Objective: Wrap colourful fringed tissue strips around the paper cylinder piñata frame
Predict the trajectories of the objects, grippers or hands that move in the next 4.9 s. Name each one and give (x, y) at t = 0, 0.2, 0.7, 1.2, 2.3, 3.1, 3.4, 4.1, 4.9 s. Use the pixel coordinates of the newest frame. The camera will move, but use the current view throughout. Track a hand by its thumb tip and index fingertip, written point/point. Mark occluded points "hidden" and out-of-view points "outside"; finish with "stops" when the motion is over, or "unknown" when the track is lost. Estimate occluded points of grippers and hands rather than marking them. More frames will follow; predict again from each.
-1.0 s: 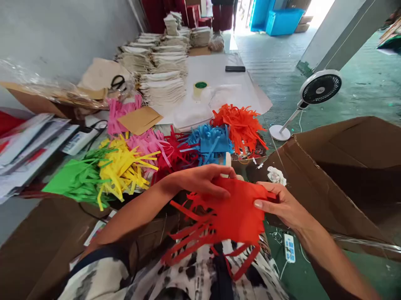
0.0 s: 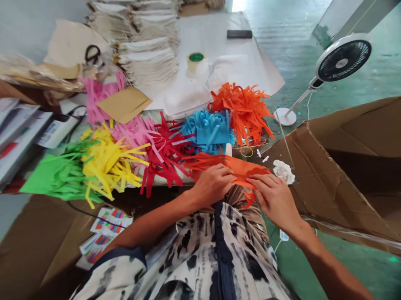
left hand: (234, 182)/(236, 181) (231, 170)/(231, 172) (234, 163)/(230, 164) (234, 160)/(232, 157) (218, 163)/(209, 165) (239, 188)/(243, 178) (235, 173)/(233, 172) (233, 167)/(228, 168) (234, 178)/(247, 175)
right hand: (254, 188)/(246, 180) (256, 179)/(253, 176) (256, 169)/(258, 176) (255, 169)/(259, 175) (256, 189)/(254, 182) (255, 186)/(251, 179) (258, 179)/(258, 181) (257, 173)/(258, 174) (261, 184)/(258, 178)

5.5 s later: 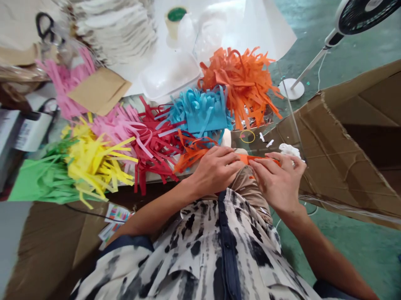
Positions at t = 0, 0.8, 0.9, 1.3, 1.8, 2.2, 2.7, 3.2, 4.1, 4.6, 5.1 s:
orange fringed tissue sheet: (246, 158) (239, 156) (239, 156) (243, 157) (247, 158) (243, 160) (242, 158) (240, 157) (239, 173) (238, 176) (229, 184)
left hand: (236, 165)/(238, 164) (229, 153)/(224, 155) (228, 152)/(223, 155) (236, 156)/(241, 154) (232, 158)/(236, 158) (238, 160)/(237, 159) (234, 154)/(230, 154) (229, 151)/(231, 152) (233, 176)/(239, 171) (233, 177)/(236, 174) (246, 177)/(248, 173)
right hand: (253, 166)/(250, 163) (253, 160)/(257, 163) (253, 159)/(257, 163) (251, 158)/(251, 157) (261, 166)/(255, 163) (252, 165)/(250, 163) (252, 161)/(254, 163) (254, 161)/(253, 161) (246, 175)/(244, 177) (242, 176)/(241, 178) (257, 170)/(255, 169)

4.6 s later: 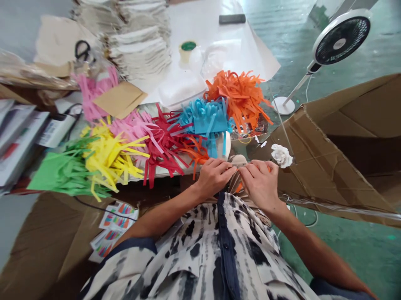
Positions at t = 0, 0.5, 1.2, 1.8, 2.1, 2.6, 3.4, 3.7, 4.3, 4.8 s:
orange fringed tissue sheet: (237, 170) (230, 169) (223, 164) (207, 156) (180, 148) (166, 145) (166, 153) (178, 146) (193, 156) (203, 161)
left hand: (233, 171)/(235, 169) (243, 159)/(245, 160) (241, 142)/(234, 145) (215, 135)/(213, 129) (180, 122)/(184, 125) (170, 117)/(174, 120) (171, 130)/(175, 132) (186, 139)/(190, 141) (206, 151)/(206, 139) (213, 149)/(217, 150)
right hand: (241, 170)/(240, 173) (252, 158)/(250, 154) (239, 134)/(238, 138) (217, 110)/(217, 115) (190, 84)/(190, 85) (190, 93)/(192, 93) (180, 120)/(180, 118) (193, 136)/(189, 137) (213, 147)/(213, 151) (214, 147)/(219, 152)

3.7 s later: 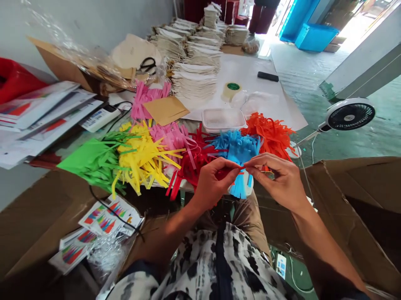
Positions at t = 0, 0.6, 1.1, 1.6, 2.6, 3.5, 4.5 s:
orange fringed tissue sheet: hidden hidden (313, 216) (307, 211) (295, 148) (297, 152) (297, 152)
left hand: (241, 169)/(241, 170) (260, 186)/(257, 174) (265, 186)/(262, 186) (273, 200)/(270, 210) (251, 158)/(251, 155) (232, 109)/(236, 106) (244, 123)/(250, 120)
right hand: (248, 168)/(245, 168) (263, 184)/(264, 188) (266, 184)/(266, 189) (275, 198)/(272, 208) (279, 157)/(275, 155) (255, 121)/(252, 124) (300, 198)/(302, 208)

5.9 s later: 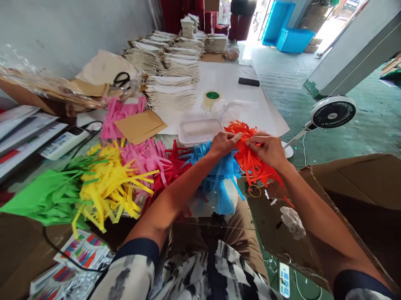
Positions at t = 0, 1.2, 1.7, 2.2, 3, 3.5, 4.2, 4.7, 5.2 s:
orange fringed tissue sheet: (244, 140) outside (287, 224) (270, 291) (249, 214) (244, 207) (242, 205) (251, 208) (238, 207)
left hand: (242, 134)/(237, 147) (248, 128)/(248, 127) (302, 212)/(290, 202) (285, 272)/(260, 242) (244, 232)/(250, 220) (229, 208)/(232, 205) (230, 199)/(235, 192) (246, 239)/(251, 214) (216, 218)/(216, 214)
right hand: (248, 142)/(244, 143) outside (323, 222)/(318, 223) (294, 263)/(279, 243) (255, 225)/(258, 205) (258, 216)/(257, 218) (254, 207)/(258, 211) (267, 215)/(263, 202) (255, 228)/(248, 216)

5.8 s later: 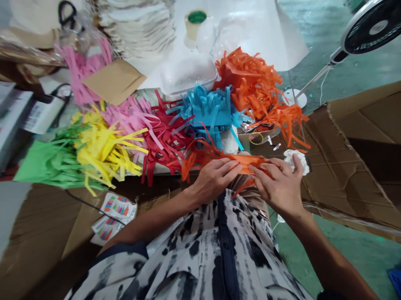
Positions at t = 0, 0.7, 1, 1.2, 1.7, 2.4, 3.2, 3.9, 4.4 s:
left hand: (233, 175)/(241, 169) (228, 170)/(230, 169) (229, 171)/(231, 169) (228, 170)/(229, 169) (228, 159)/(221, 161) (231, 168)/(238, 167) (240, 166)/(237, 164) (240, 163)/(238, 162) (229, 158)/(225, 159)
right hand: (255, 176)/(250, 169) (266, 172)/(267, 165) (254, 187)/(245, 172) (251, 174)/(250, 169) (254, 166)/(258, 168) (257, 174)/(248, 168) (251, 169)/(248, 166) (247, 167)/(246, 162) (256, 165)/(258, 166)

